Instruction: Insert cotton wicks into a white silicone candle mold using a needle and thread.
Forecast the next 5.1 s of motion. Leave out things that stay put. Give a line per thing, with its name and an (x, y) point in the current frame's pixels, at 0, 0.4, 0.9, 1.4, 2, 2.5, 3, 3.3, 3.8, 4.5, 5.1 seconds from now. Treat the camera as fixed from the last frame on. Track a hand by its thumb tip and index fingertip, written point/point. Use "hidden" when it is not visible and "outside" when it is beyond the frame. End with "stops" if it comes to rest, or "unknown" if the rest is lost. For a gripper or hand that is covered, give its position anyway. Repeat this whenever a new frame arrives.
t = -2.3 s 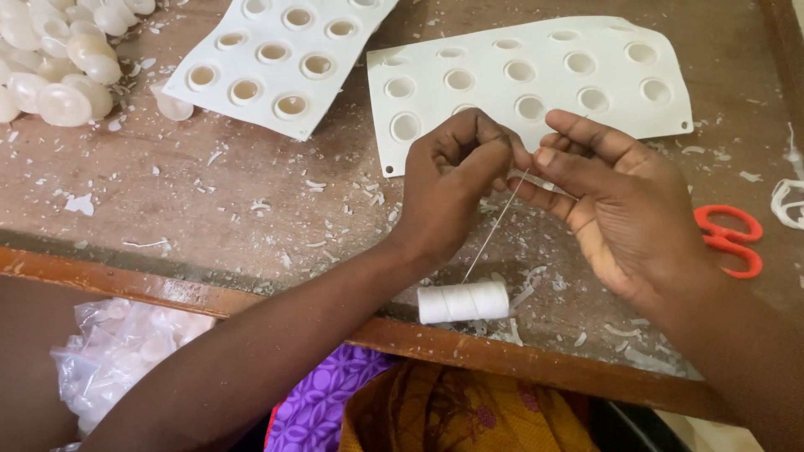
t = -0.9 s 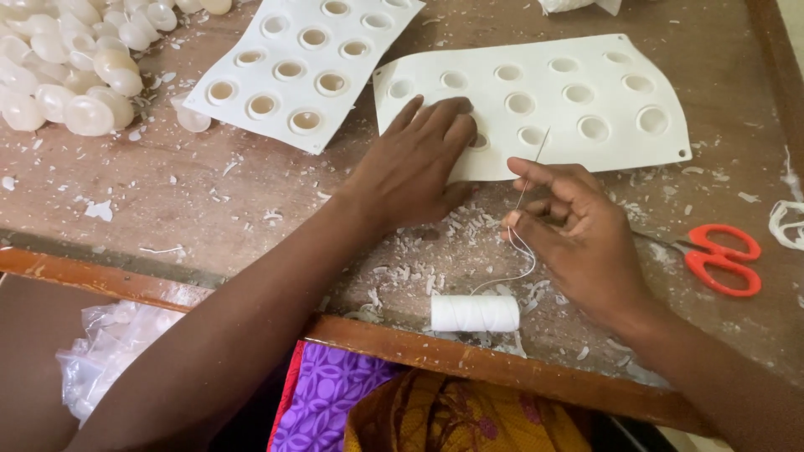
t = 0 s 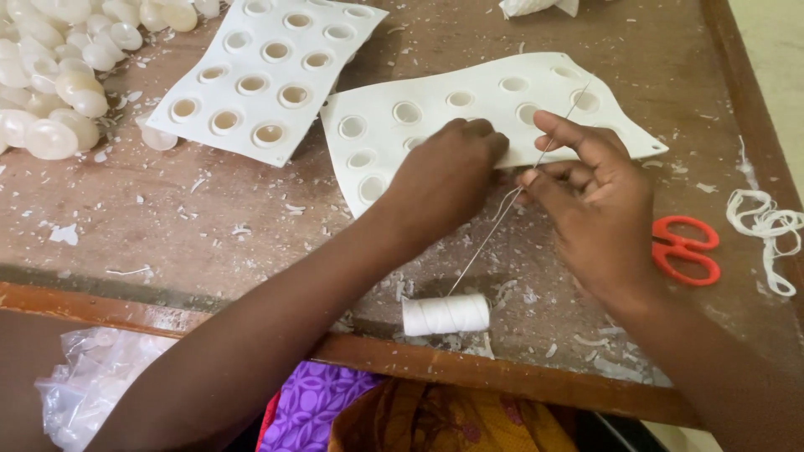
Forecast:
white silicone candle mold: (484, 123) (509, 111) (502, 108) (508, 117) (500, 124) (504, 121) (488, 126) (493, 127) (486, 129) (504, 137) (501, 140)
long metal needle: (560, 126) (524, 147) (486, 183) (484, 199) (493, 190) (505, 160) (522, 117) (527, 123) (556, 117) hidden hidden
white cotton wick thread: (500, 216) (495, 234) (481, 257) (491, 268) (496, 248) (489, 227) (462, 229) (452, 247) (472, 222) (477, 222) (469, 231)
left hand: (501, 175)/(489, 162) (475, 125)/(471, 104) (470, 120)/(466, 105) (472, 160)/(470, 121) (478, 166)/(493, 138) (495, 180)/(509, 148) (503, 162)/(513, 146) (497, 164)/(513, 148) (483, 179)/(500, 169) (491, 185)/(492, 159) (486, 186)/(486, 172)
right hand: (530, 175)/(536, 120) (511, 193)/(501, 171) (487, 227)/(474, 208) (495, 234)/(480, 222) (506, 205)/(526, 196) (516, 177)/(537, 168) (570, 132)/(582, 144) (526, 149)/(531, 151) (565, 115)/(559, 116) (540, 196)/(544, 203) (486, 211)/(511, 207)

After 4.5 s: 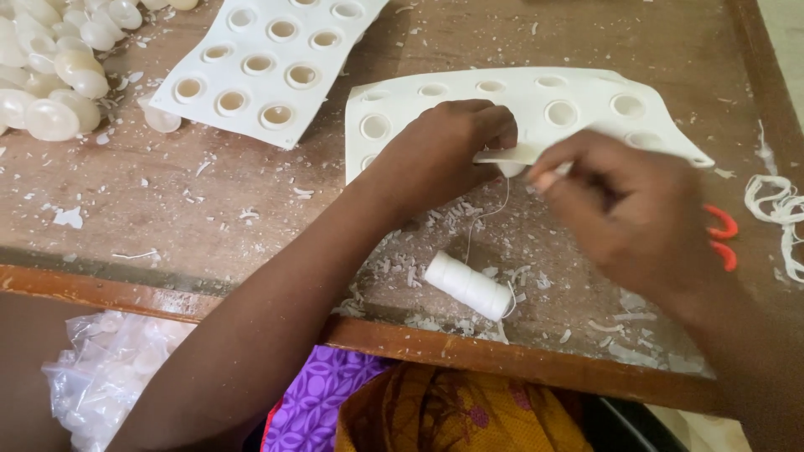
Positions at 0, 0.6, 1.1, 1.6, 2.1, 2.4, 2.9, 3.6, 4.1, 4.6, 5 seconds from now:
white silicone candle mold: (515, 123) (513, 126) (515, 125) (510, 124) (511, 121) (510, 121) (511, 120) (513, 103) (508, 102) (487, 116) (490, 116)
orange-handled scissors: (719, 236) (719, 236) (719, 236) (719, 236) (719, 236) (719, 236) (719, 236) (670, 235) (685, 231) (587, 200) (571, 195)
left hand: (502, 173)/(504, 145) (497, 174)/(498, 159) (497, 180)/(504, 156) (493, 177)/(493, 151) (497, 175)/(516, 147) (497, 174)/(517, 147) (499, 169)/(517, 146) (485, 128)/(494, 109) (488, 120)/(502, 95) (486, 121)/(507, 98) (495, 133)/(513, 110)
right hand: (555, 184)/(557, 192) (496, 200)/(521, 196) (509, 196)/(514, 192) (511, 213)/(518, 211) (510, 214)/(519, 216) (511, 215)/(521, 217) (515, 212)/(527, 208) (685, 250)/(681, 218) (698, 246)/(687, 208) (594, 210)/(592, 194) (576, 204)/(582, 185)

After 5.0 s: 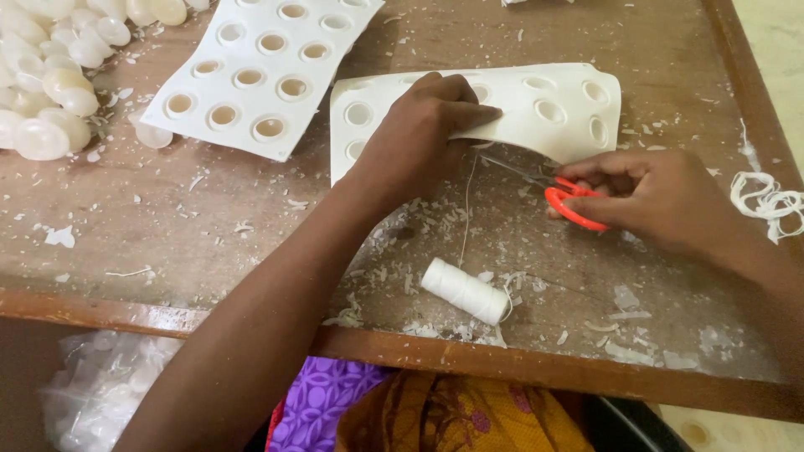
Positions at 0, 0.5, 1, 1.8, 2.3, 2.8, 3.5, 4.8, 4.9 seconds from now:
long metal needle: hidden hidden hidden hidden (574, 189) (588, 211) (626, 215) (576, 195) (577, 195)
orange-handled scissors: (560, 195) (560, 193) (616, 198) (643, 211) stops
white cotton wick thread: (467, 205) (467, 205) (467, 205) (467, 243) (466, 242) (533, 212) (528, 230) (526, 227) (541, 250)
left hand: (484, 136)/(501, 112) (483, 138)/(499, 113) (460, 154)/(483, 127) (497, 202)/(442, 199) (469, 201)/(459, 203) (535, 188)/(530, 191) (525, 207)/(519, 204) (538, 213)/(527, 184) (565, 228)/(547, 184)
right hand: (568, 203)/(574, 184) (566, 204)/(567, 184) (638, 210)/(631, 193) (561, 261)/(573, 251) (596, 214)/(581, 214) (589, 215)/(571, 199) (616, 185)/(603, 205) (567, 225)/(573, 212) (565, 229)/(572, 211)

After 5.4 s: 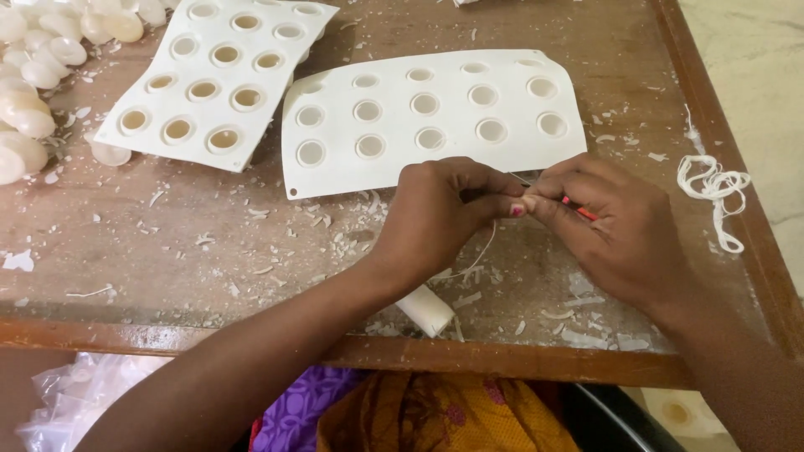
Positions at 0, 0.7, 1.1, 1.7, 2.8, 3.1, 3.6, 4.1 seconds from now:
long metal needle: (540, 191) (578, 173) (575, 166) (588, 140) (571, 146) stops
white cotton wick thread: (490, 239) (465, 251) (481, 249) (474, 259) stops
left hand: (518, 207)/(515, 197) (507, 186)/(499, 190) (517, 197)/(513, 203) (523, 195)/(526, 192) (521, 203)/(521, 190) stops
right hand: (535, 206)/(534, 200) (574, 175)/(574, 165) (575, 162)/(563, 167) (573, 168)/(559, 151) (563, 174)/(552, 163) stops

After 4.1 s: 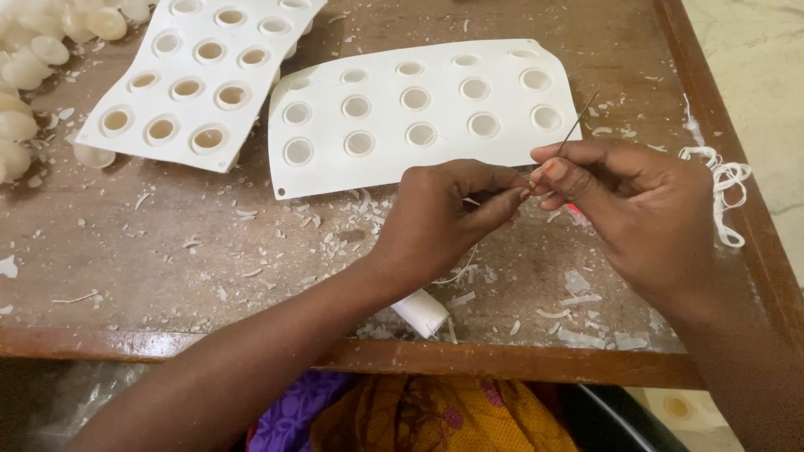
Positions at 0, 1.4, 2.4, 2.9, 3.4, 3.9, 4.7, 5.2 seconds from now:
long metal needle: (565, 141) (562, 141) (567, 141) (571, 137) (578, 132) (571, 207) (529, 183) (529, 182)
white cotton wick thread: (471, 257) (468, 259) (468, 259) (465, 259) (464, 258) (459, 224) stops
left hand: (519, 200)/(519, 189) (519, 201)/(523, 190) (521, 197)/(522, 189) (522, 197)/(524, 188) (521, 192)/(522, 184) (488, 151)/(501, 152) (496, 157)/(511, 157) (496, 155)/(510, 156)
right hand: (558, 166)/(547, 159) (554, 168)/(544, 159) (560, 163)/(549, 162) (565, 160)/(554, 158) (572, 152)/(562, 152) (563, 170)/(551, 164) (537, 179)/(535, 171) (535, 180)/(535, 168)

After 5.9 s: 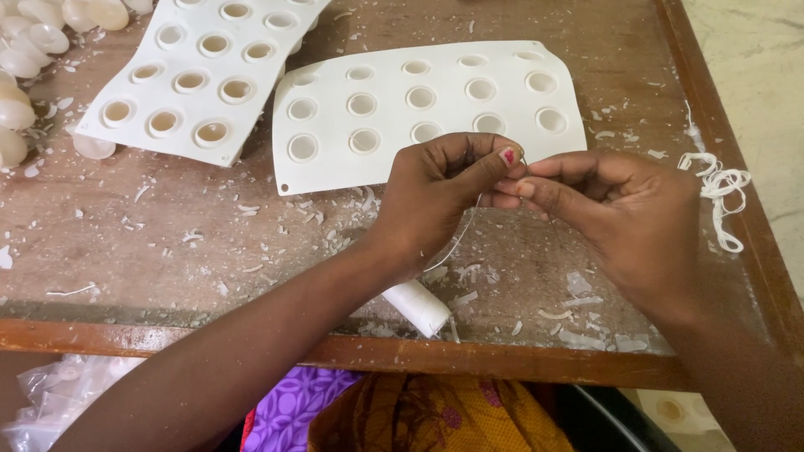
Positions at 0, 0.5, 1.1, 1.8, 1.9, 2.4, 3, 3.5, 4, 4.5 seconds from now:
long metal needle: (536, 188) (537, 190) (536, 188) (536, 186) (535, 184) (535, 180) (532, 185) (537, 181) (536, 175) (547, 121)
white cotton wick thread: (470, 223) (471, 223) (471, 223) (472, 221) (473, 220) (483, 215) (483, 218) (485, 208) (488, 211) (487, 221)
left hand: (503, 157)/(517, 159) (502, 158)/(516, 159) (502, 159)/(517, 159) (500, 161)/(514, 156) (501, 160)/(515, 151) (494, 145)/(492, 155) (501, 177)/(498, 178) (480, 164)/(482, 178) (490, 171)/(488, 182) (495, 191)/(492, 202)
right hand: (542, 182)/(539, 173) (544, 181)/(542, 171) (543, 182)/(540, 174) (542, 183)/(541, 173) (543, 181)/(543, 171) (540, 181)/(546, 174) (536, 185)/(541, 180) (536, 187)/(543, 173) (543, 180)/(547, 161) (528, 166)/(531, 129)

